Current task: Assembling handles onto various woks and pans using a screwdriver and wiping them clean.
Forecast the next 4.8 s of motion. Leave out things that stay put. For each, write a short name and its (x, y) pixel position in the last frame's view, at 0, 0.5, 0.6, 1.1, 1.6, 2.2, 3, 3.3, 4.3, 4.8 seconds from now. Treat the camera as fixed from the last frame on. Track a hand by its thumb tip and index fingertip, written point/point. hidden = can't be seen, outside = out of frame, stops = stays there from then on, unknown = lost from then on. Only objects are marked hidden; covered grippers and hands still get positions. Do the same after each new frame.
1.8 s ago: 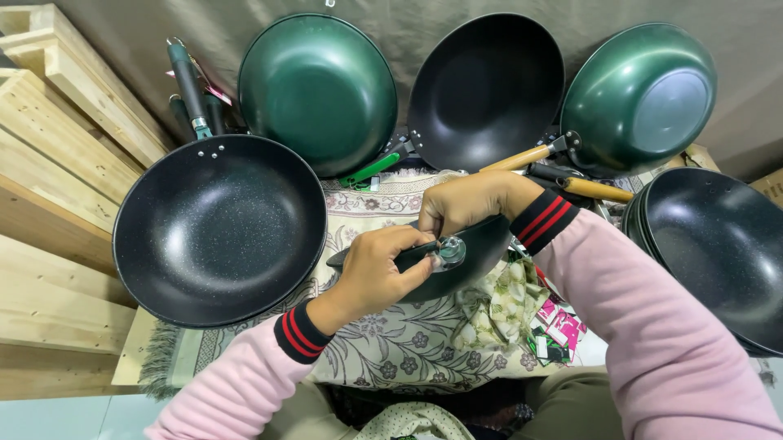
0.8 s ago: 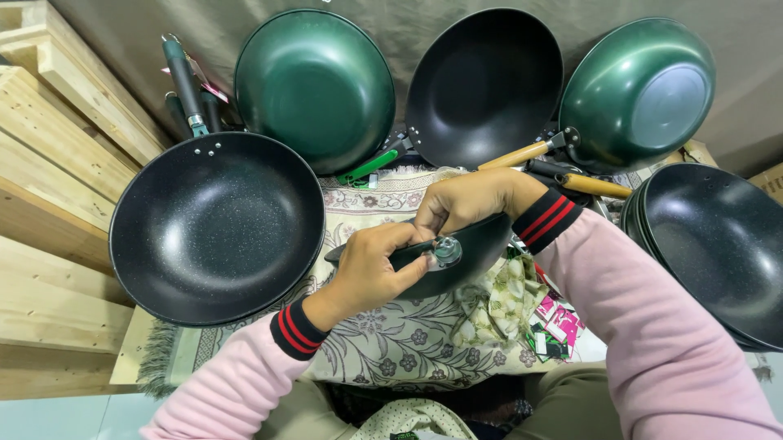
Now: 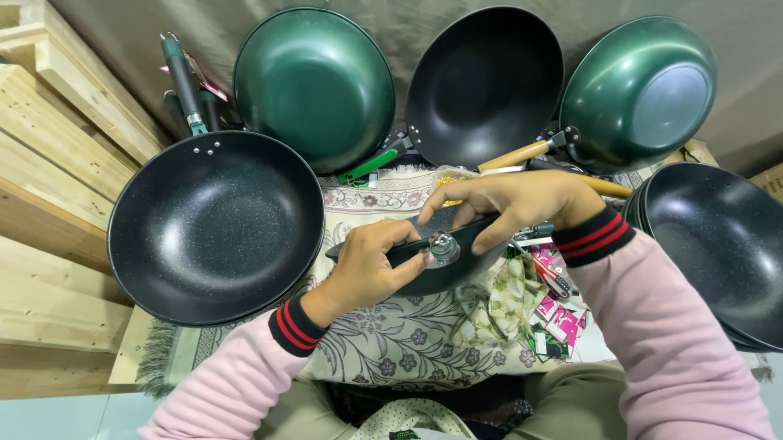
left hand: (426, 253)/(420, 253) (428, 250)/(418, 250) (430, 252)/(421, 253) (437, 262)/(421, 268) (436, 271)/(419, 275) (441, 264)/(422, 271) (433, 266)/(419, 273) (429, 263)/(413, 268) stops
right hand: (472, 254)/(420, 229) (446, 243)/(418, 227) (447, 245)/(421, 228) (450, 250)/(425, 236) (450, 251)/(425, 239) (454, 254)/(433, 237) (497, 197)/(492, 180) (581, 234)/(579, 239) (567, 274)/(566, 270) (568, 272)/(566, 267)

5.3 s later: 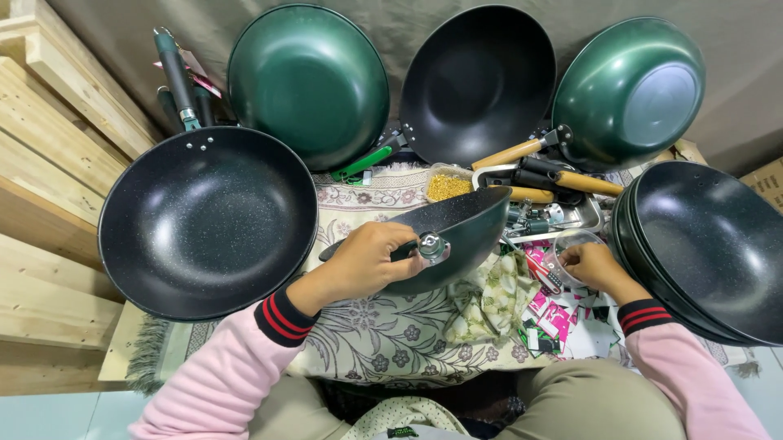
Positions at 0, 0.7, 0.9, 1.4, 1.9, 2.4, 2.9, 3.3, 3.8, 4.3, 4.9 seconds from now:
small silver screw: hidden hidden hidden hidden hidden hidden hidden hidden (561, 253) (573, 217) (575, 202)
left hand: (423, 255)/(413, 265) (423, 255)/(411, 266) (423, 254)/(411, 265) (424, 252)/(412, 263) (423, 255)/(410, 265) (423, 253)/(408, 265) (422, 251)/(405, 263) (423, 249)/(407, 262) (424, 250)/(411, 263) (422, 253)/(403, 262) (424, 252)/(392, 258)
right hand: (564, 269)/(560, 265) (554, 263)/(554, 257) (556, 274)/(553, 263) (558, 266)/(558, 261) (556, 267)/(557, 262) (565, 273)/(565, 264) (564, 273)/(562, 269) (561, 273)/(562, 270) (561, 266)/(558, 255) (580, 222)/(572, 212) (581, 201)/(575, 190)

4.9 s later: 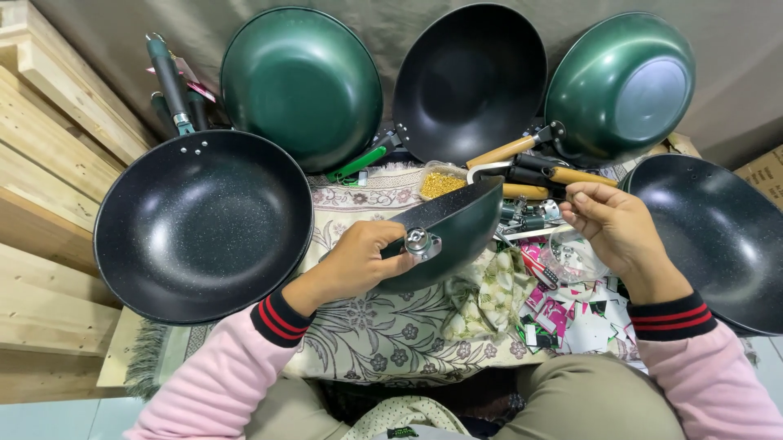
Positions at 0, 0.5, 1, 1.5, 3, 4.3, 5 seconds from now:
small silver screw: (570, 199) (508, 180) (450, 252) (435, 271) (438, 257) hidden hidden
left hand: (419, 254)/(387, 260) (418, 253)/(398, 263) (424, 256)/(405, 265) (428, 253)/(413, 265) (435, 246)/(422, 265) (437, 242)/(431, 256) (433, 244)/(425, 260)
right hand: (576, 198)/(570, 188) (516, 194)/(515, 178) (449, 258)/(451, 264) (432, 282)/(438, 289) (442, 254)/(443, 251) (441, 250)/(440, 251) (442, 252)/(434, 248)

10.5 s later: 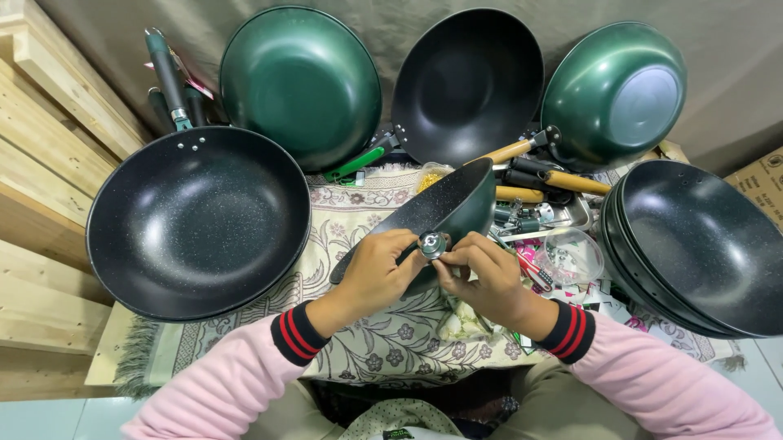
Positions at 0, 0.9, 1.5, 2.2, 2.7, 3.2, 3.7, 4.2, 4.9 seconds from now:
dark green speckled wok: (433, 224) (433, 224) (433, 235) (433, 238) (434, 237) (434, 237) (434, 238) (438, 245) (435, 253)
left hand: (430, 241)/(418, 267) (428, 234)/(417, 263) (413, 238)/(411, 253) (419, 237)/(406, 259) (419, 236)/(413, 252) (419, 235)/(407, 257) (419, 238)/(410, 256) (426, 251)/(420, 261) (428, 242)/(427, 256)
right hand: (437, 259)/(441, 257) (433, 259)/(437, 257) (555, 197)/(564, 201) (547, 260)/(549, 251) (546, 263)/(552, 261) (545, 259)/(551, 258) (558, 249)/(556, 245) (552, 189)/(545, 180) (445, 230)/(437, 236)

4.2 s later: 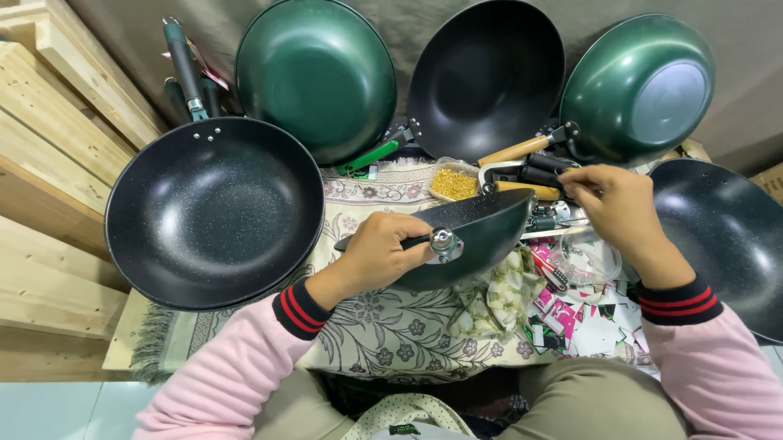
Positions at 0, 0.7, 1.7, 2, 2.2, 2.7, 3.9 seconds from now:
metal handle bracket: (445, 244) (455, 243) (462, 242) stops
left hand: (441, 247)/(434, 257) (443, 238)/(441, 252) (448, 243)/(448, 250) (448, 243)/(449, 247) (449, 245)/(450, 249) (449, 243)/(450, 250) (443, 248)/(439, 257)
right hand: (570, 187)/(563, 178) (460, 226)/(452, 232) (466, 236)/(453, 229) (465, 234)/(447, 224) stops

